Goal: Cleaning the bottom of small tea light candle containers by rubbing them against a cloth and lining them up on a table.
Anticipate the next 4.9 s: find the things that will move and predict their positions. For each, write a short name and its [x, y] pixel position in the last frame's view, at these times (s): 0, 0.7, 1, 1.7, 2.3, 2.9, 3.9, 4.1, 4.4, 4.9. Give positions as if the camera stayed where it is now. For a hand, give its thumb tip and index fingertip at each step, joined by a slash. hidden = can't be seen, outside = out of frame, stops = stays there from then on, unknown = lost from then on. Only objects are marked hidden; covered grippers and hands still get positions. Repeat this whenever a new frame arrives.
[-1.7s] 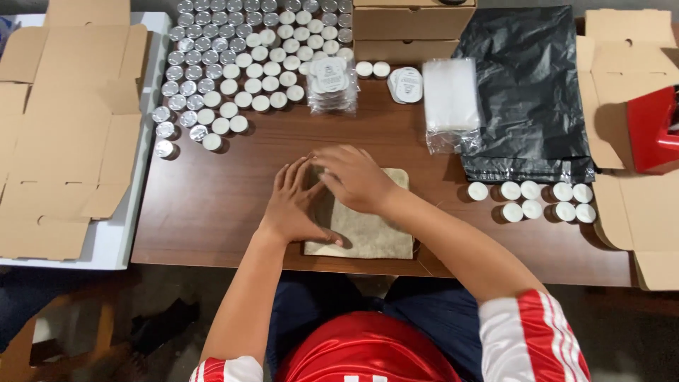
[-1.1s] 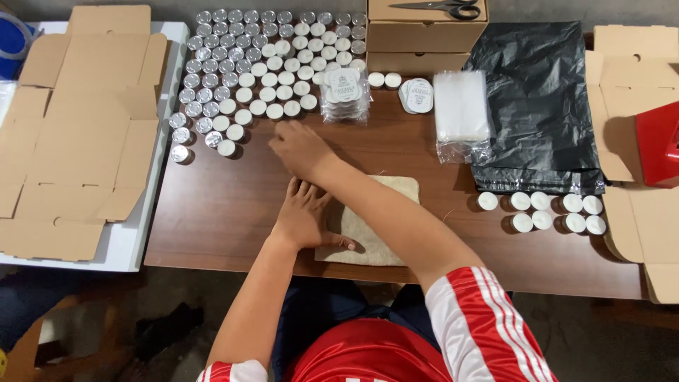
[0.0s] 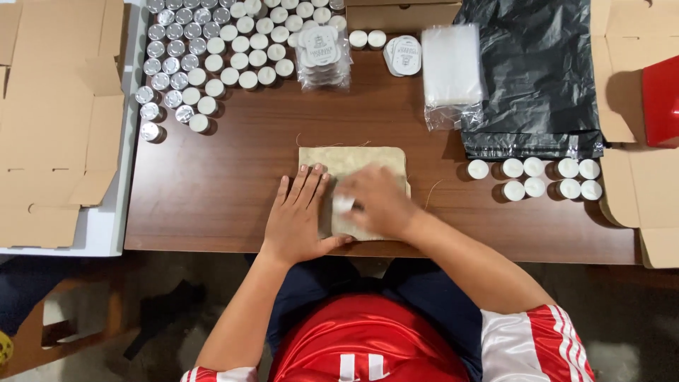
white tea light candle: [344, 204] [340, 215] [345, 210] [353, 193] [354, 183] [353, 181] [358, 180] [357, 179] [356, 176] [356, 173]
right hand: [339, 214]/[335, 193] [337, 225]/[332, 207] [344, 222]/[334, 204] [349, 206]/[344, 186] [351, 190]/[353, 176] [350, 190]/[352, 171] [352, 191]/[354, 177] [352, 187]/[354, 163] [349, 188]/[356, 168] [351, 185]/[354, 161]

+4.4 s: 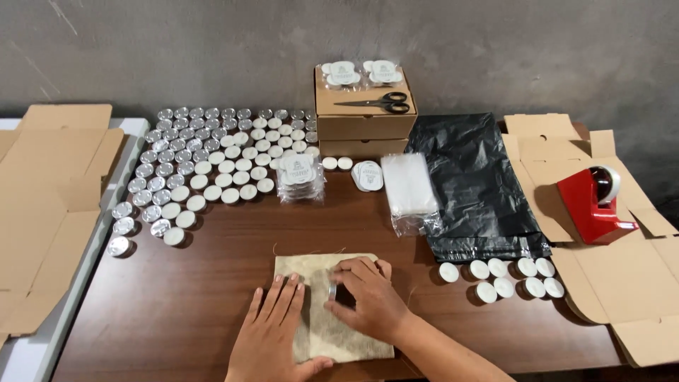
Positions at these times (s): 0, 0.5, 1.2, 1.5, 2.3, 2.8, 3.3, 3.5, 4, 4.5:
white tea light candle: [333, 291] [333, 287] [335, 295] [336, 290] [334, 294] [337, 300] [444, 309] [460, 296] stops
left hand: [336, 363]/[303, 284] [334, 359]/[302, 282] [335, 363]/[305, 286] [336, 364]/[304, 286] [336, 364]/[303, 289] [335, 363]/[304, 286] [332, 366]/[302, 289] [331, 365]/[303, 288] [299, 333]/[282, 284] [221, 266]/[209, 245]
right hand: [327, 305]/[333, 283] [328, 301]/[330, 274] [332, 303]/[332, 289] [329, 302]/[335, 280] [329, 304]/[333, 275] [329, 313]/[337, 300] [434, 318]/[448, 299] [445, 307]/[466, 300] [388, 332]/[391, 321] [392, 329]/[396, 314]

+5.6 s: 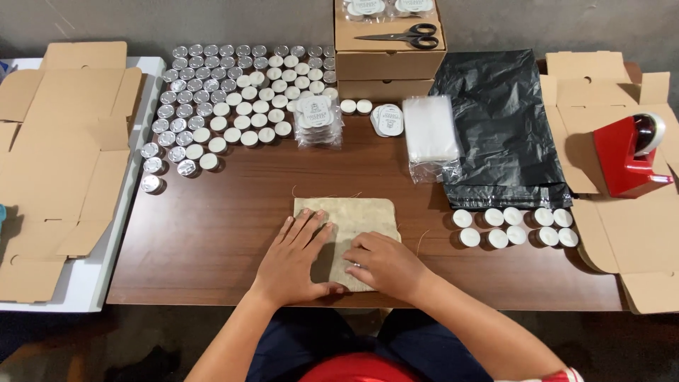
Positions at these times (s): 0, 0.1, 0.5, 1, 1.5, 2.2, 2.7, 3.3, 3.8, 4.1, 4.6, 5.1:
white tea light candle: [355, 264] [356, 265] [360, 267] [348, 242] [347, 233] [350, 227] [347, 228] [349, 227] [348, 238] [350, 225] [349, 223] [361, 231]
right hand: [346, 267]/[347, 257] [342, 264]/[342, 248] [352, 280]/[349, 261] [343, 249]/[345, 231] [344, 240]/[349, 226] [347, 234]/[349, 220] [348, 237]/[345, 221] [349, 233]/[346, 216] [343, 246]/[348, 231] [348, 231]/[347, 224] [349, 229]/[348, 214] [356, 242]/[356, 215]

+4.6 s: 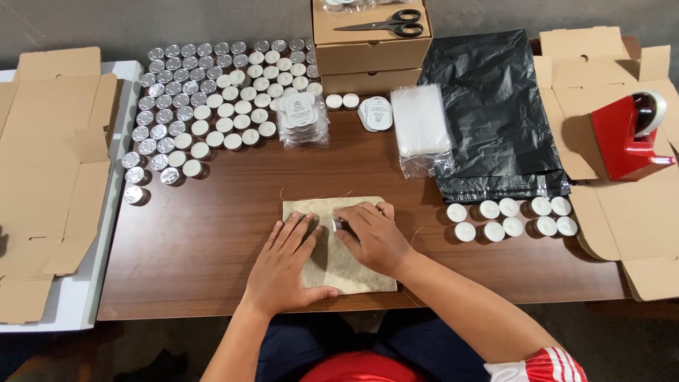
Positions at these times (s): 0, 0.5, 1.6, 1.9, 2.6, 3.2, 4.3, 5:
white tea light candle: [337, 224] [350, 232] [435, 215] stops
white tea light candle: [192, 168] [192, 168] [192, 168] [192, 168] [266, 219] [322, 247] [343, 244] [339, 242]
left hand: [340, 294]/[320, 227] [339, 294]/[320, 227] [336, 295]/[318, 228] [243, 201]/[240, 185] [275, 227]/[274, 206] [339, 282]/[307, 224] stops
right hand: [338, 231]/[336, 215] [345, 244]/[344, 216] [405, 256]/[406, 253] [403, 251]/[404, 254] [401, 248]/[401, 252] [321, 262]/[320, 238] [338, 253]/[336, 234] [339, 249]/[339, 233]

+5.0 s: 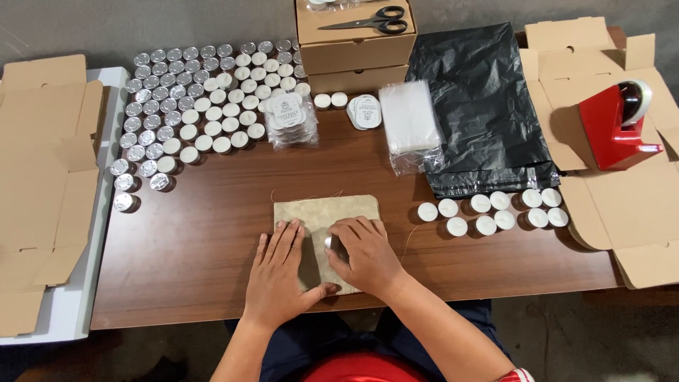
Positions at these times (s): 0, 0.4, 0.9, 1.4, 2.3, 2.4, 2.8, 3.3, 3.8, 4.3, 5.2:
white tea light candle: [331, 243] [337, 235] [331, 240] [330, 242] [335, 229] [334, 229] [323, 251] [427, 241] hidden hidden [425, 232]
left hand: [336, 286]/[302, 228] [338, 286]/[302, 227] [337, 286]/[301, 226] [338, 288]/[302, 227] [338, 287]/[301, 229] [338, 287]/[301, 227] [336, 287]/[303, 229] [336, 289]/[300, 230] [335, 287]/[301, 229] [334, 287]/[300, 230] [317, 289]/[293, 234]
right hand: [331, 250]/[330, 235] [338, 234]/[334, 228] [326, 248]/[330, 231] [326, 253]/[332, 235] [336, 234]/[333, 226] [334, 232]/[331, 224] [323, 261]/[319, 239] [422, 247]/[426, 234] [399, 256]/[422, 213] [391, 256]/[419, 209] [328, 265]/[334, 237]

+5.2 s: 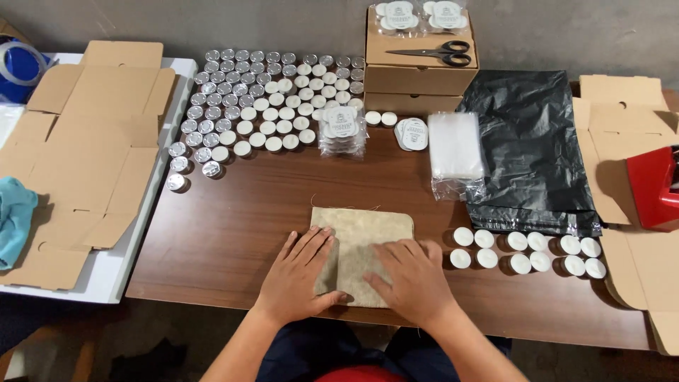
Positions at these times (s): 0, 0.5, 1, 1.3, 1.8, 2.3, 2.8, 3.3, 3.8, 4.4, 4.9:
white tea light candle: [274, 143] [273, 144] [273, 166] [301, 190] [354, 237] [355, 254] [354, 248] [352, 249] [346, 274] [366, 235] [352, 243]
left hand: [348, 295]/[333, 237] [348, 297]/[334, 236] [347, 295]/[329, 237] [347, 295]/[328, 237] [350, 293]/[332, 236] [352, 295]/[335, 235] [365, 297]/[334, 229] [365, 297]/[333, 229] [352, 289]/[337, 231] [365, 299]/[332, 231] [367, 298]/[333, 231]
right hand: [365, 273]/[372, 247] [277, 178]/[272, 152] [281, 178]/[278, 156] [284, 188]/[270, 185] [356, 219]/[350, 204] [352, 271]/[346, 242] [353, 259]/[352, 241] [354, 261]/[346, 236] [346, 286]/[339, 268] [358, 242]/[355, 230] [353, 251]/[350, 237]

